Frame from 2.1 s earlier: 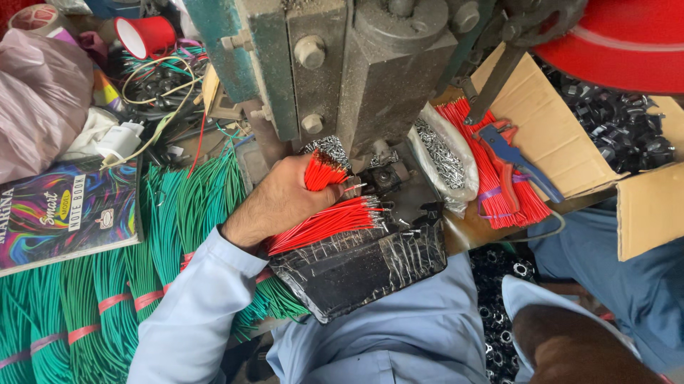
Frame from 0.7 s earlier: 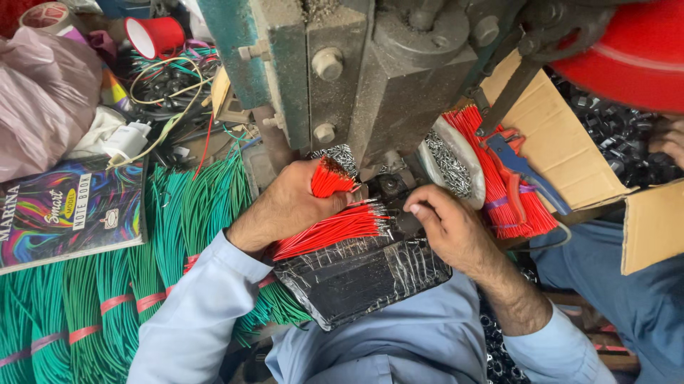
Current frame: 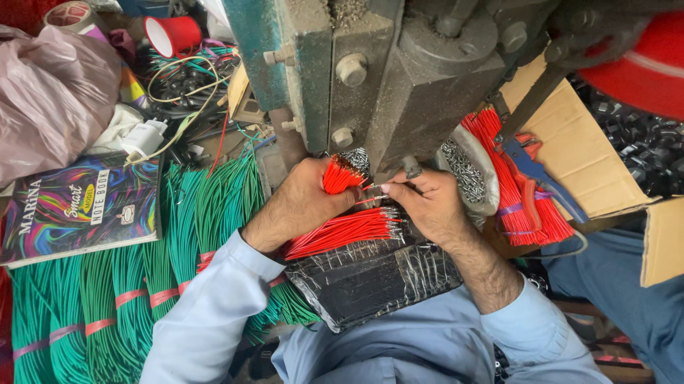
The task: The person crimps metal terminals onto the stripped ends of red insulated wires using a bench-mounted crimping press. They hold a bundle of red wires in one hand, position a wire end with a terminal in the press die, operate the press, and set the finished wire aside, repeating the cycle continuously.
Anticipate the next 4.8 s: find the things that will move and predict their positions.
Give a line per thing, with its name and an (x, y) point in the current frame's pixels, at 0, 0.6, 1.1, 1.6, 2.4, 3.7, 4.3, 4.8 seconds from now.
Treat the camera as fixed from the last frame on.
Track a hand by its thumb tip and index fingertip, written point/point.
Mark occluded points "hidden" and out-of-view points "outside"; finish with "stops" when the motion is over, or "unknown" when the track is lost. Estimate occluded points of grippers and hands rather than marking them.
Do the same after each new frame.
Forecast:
left hand: (355, 195)/(352, 188) (360, 197)/(357, 189) (357, 196)/(359, 189) (358, 194)/(358, 184) (359, 193)/(356, 188) (364, 205)/(364, 200) stops
right hand: (388, 189)/(389, 187) (403, 215)/(396, 210) (415, 220)/(412, 213) (396, 184)/(394, 174) (386, 186)/(384, 182) (427, 238)/(427, 231) (426, 212)/(426, 203) (398, 189)/(394, 180)

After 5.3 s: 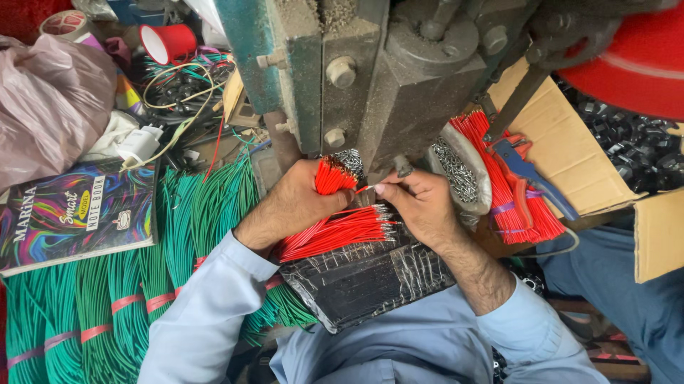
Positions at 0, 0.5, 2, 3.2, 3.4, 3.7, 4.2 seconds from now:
handful of small metal terminals: hidden hidden hidden hidden hidden (455, 180) (468, 165)
right hand: (381, 188)/(379, 186) (382, 188)/(380, 186) (407, 186)/(403, 181) (414, 190)/(407, 182) (454, 182)/(447, 160) (455, 180)/(447, 168) (466, 166)/(460, 155)

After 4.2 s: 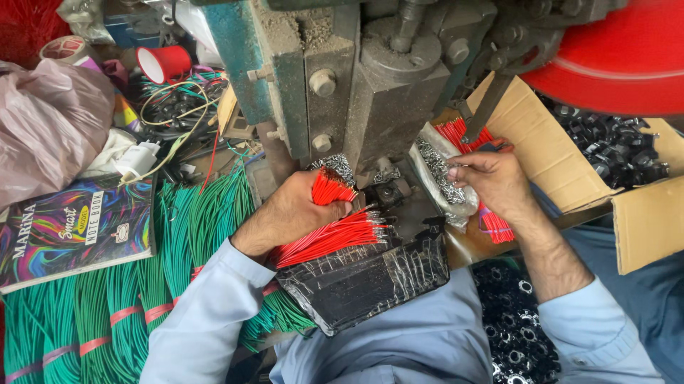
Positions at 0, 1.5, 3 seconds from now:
handful of small metal terminals: (455, 171) (407, 247) (407, 247)
right hand: (454, 171)/(448, 161) (375, 194)/(373, 191) (419, 256)/(416, 253)

